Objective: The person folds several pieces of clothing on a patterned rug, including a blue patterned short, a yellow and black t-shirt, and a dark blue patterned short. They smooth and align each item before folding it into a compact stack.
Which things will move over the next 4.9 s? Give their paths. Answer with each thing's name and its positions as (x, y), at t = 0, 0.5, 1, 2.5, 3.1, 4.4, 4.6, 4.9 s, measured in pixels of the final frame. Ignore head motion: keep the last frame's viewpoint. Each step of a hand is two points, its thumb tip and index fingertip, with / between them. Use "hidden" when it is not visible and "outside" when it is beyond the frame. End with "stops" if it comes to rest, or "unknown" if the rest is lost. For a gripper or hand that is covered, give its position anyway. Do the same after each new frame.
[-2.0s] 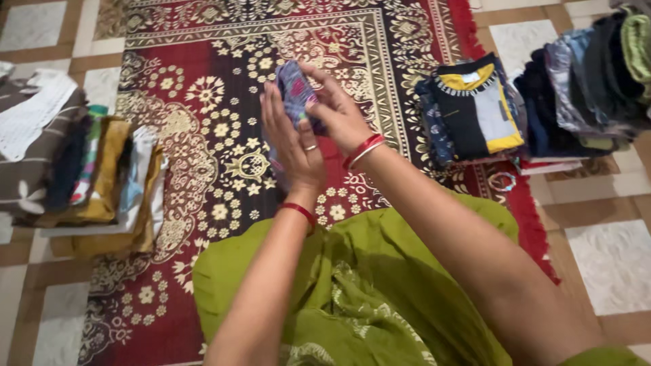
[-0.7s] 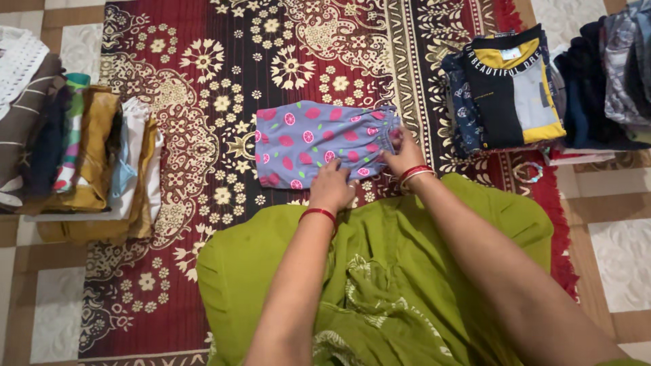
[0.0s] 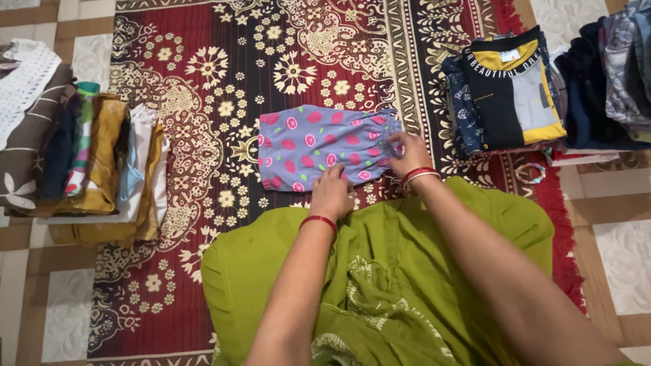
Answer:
blue shorts with pink fruit print: (325, 145) (327, 141) (341, 143) (329, 119) (336, 141) (336, 146) (334, 146) (336, 140)
left hand: (354, 197)/(349, 190) (323, 166)/(329, 147) (295, 114)/(285, 93) (290, 175)/(293, 169) (298, 205)/(297, 201) (330, 206)/(331, 191) (336, 206)/(330, 190) (335, 181)/(330, 164)
right hand: (389, 160)/(391, 141) (383, 149)/(385, 141) (379, 111)/(386, 86) (388, 154)/(382, 148) (403, 175)/(402, 171) (384, 211)/(358, 199) (383, 211)/(358, 196) (361, 188)/(351, 169)

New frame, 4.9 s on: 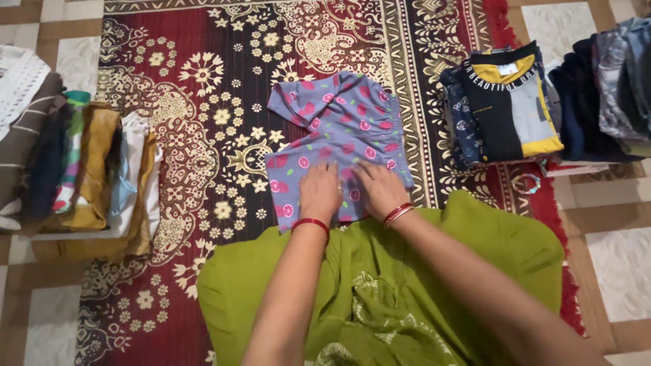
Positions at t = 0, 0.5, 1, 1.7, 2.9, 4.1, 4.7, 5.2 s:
blue shorts with pink fruit print: (341, 142) (343, 143) (342, 145) (347, 144) (346, 177) (346, 150) (359, 154) (350, 149)
left hand: (339, 183)/(333, 166) (340, 171)/(319, 145) (331, 164)/(305, 142) (329, 119)/(319, 105) (308, 194)/(300, 195) (294, 177)/(281, 166) (307, 180)/(301, 162) (317, 164)/(316, 161)
right hand: (366, 192)/(356, 172) (350, 180)/(359, 147) (352, 171)/(363, 142) (375, 102)/(378, 88) (392, 189)/(390, 182) (327, 185)/(323, 181) (309, 162)/(313, 158) (352, 145)/(352, 149)

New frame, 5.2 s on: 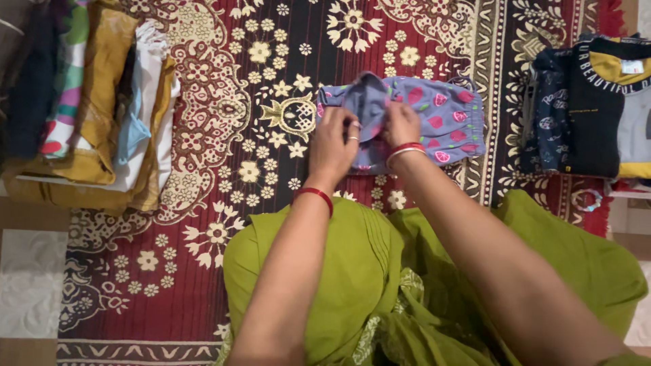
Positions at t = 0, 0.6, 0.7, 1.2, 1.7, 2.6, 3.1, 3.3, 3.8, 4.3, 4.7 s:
blue shorts with pink fruit print: (392, 112) (408, 115) (409, 110) (391, 124) (402, 119) (392, 118) (389, 121) (374, 109) (391, 120) (346, 114) (347, 116)
left hand: (354, 126)/(353, 121) (357, 135)/(361, 101) (356, 132)/(362, 104) (325, 109)/(322, 87) (330, 115)/(312, 84) (373, 122)/(360, 80) (388, 122)/(376, 79) (411, 151)/(409, 106) (389, 107)/(386, 98) (324, 110)/(298, 100) (333, 125)/(299, 101)
right hand: (390, 105)/(387, 109) (370, 114)/(369, 115) (382, 114)/(379, 117) (401, 108)/(398, 105) (360, 129)/(357, 115) (412, 117)/(419, 81) (454, 113)/(480, 96) (443, 118)/(471, 114) (413, 107)/(443, 88) (344, 139)/(355, 107) (371, 149)/(370, 127)

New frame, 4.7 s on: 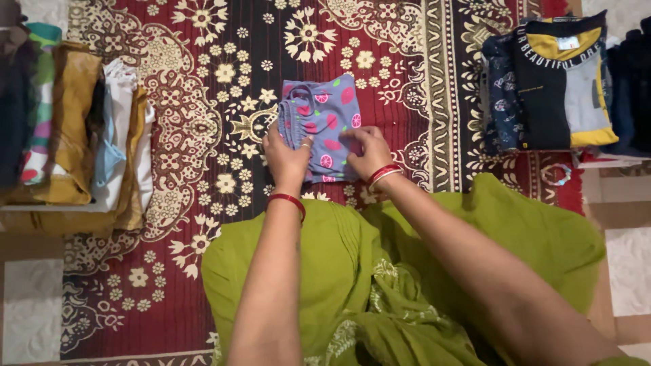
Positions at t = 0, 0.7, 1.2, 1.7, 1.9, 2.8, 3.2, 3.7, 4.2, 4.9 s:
blue shorts with pink fruit print: (321, 127) (352, 129) (362, 136) (349, 137) (346, 140) (346, 138) (345, 138) (351, 129) stops
left hand: (310, 138)/(275, 120) (360, 152)/(369, 127) (365, 172)/(360, 125) (358, 191)/(329, 130) (356, 195)/(328, 130) (341, 169)/(339, 162) (313, 141)/(311, 141) (337, 165)/(334, 146) stops
right hand: (349, 155)/(345, 135) (378, 170)/(374, 153) (376, 176)/(371, 146) (371, 186)/(370, 145) (371, 186)/(366, 148) (370, 184)/(366, 146) (371, 181)/(367, 144) (344, 159)/(343, 151) (356, 150)/(361, 151) (344, 156)/(346, 153)

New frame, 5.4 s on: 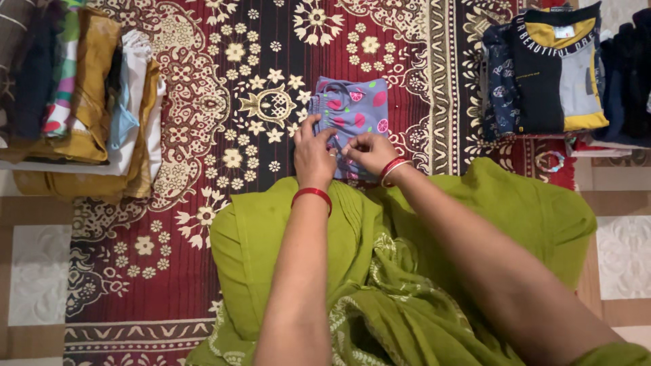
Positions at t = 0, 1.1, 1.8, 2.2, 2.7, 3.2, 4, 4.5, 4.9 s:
blue shorts with pink fruit print: (350, 122) (351, 128) (357, 131) (358, 139) (314, 128) (193, 123) (201, 127) stops
left hand: (334, 152)/(336, 132) (325, 125)/(310, 122) (346, 138)/(328, 124) (349, 144)/(327, 128) (297, 127)/(278, 103) (176, 136)/(146, 99) (319, 127)/(316, 98) (470, 117)/(484, 90) (485, 137)/(485, 112)
right hand: (346, 150)/(347, 150) (374, 137)/(375, 117) (370, 142)/(376, 109) (370, 148)/(376, 110) (339, 141)/(340, 100) (238, 143)/(228, 96) (327, 129)/(322, 96) (489, 104)/(492, 87) (532, 112)/(545, 83)

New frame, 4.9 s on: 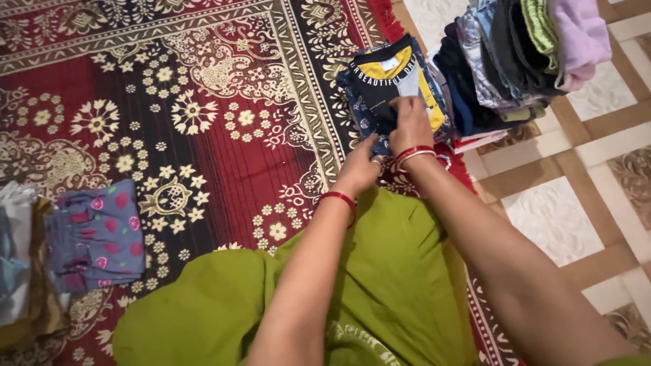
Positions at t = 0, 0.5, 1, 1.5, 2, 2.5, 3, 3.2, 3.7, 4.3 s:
yellow and black t-shirt: (397, 89) (301, 149) (285, 181) (295, 196) (293, 197) (284, 198) (265, 169) (261, 172) (263, 172) (282, 162)
left hand: (378, 159)/(372, 137) (286, 140)/(307, 140) (308, 226)/(296, 207) (309, 240)/(285, 204) (290, 222)/(278, 204) (272, 208)/(254, 182) (244, 179)/(241, 164) (247, 170)/(247, 149) (229, 159)/(222, 149) (235, 181)/(236, 167)
right hand: (400, 127)/(395, 102) (334, 172)/(324, 154) (307, 189)/(300, 185) (323, 203)/(317, 191) (312, 204)/(318, 164) (298, 192)/(295, 178) (265, 147)/(256, 138) (261, 141)/(252, 135) (266, 155)/(259, 127) (289, 106)/(280, 94)

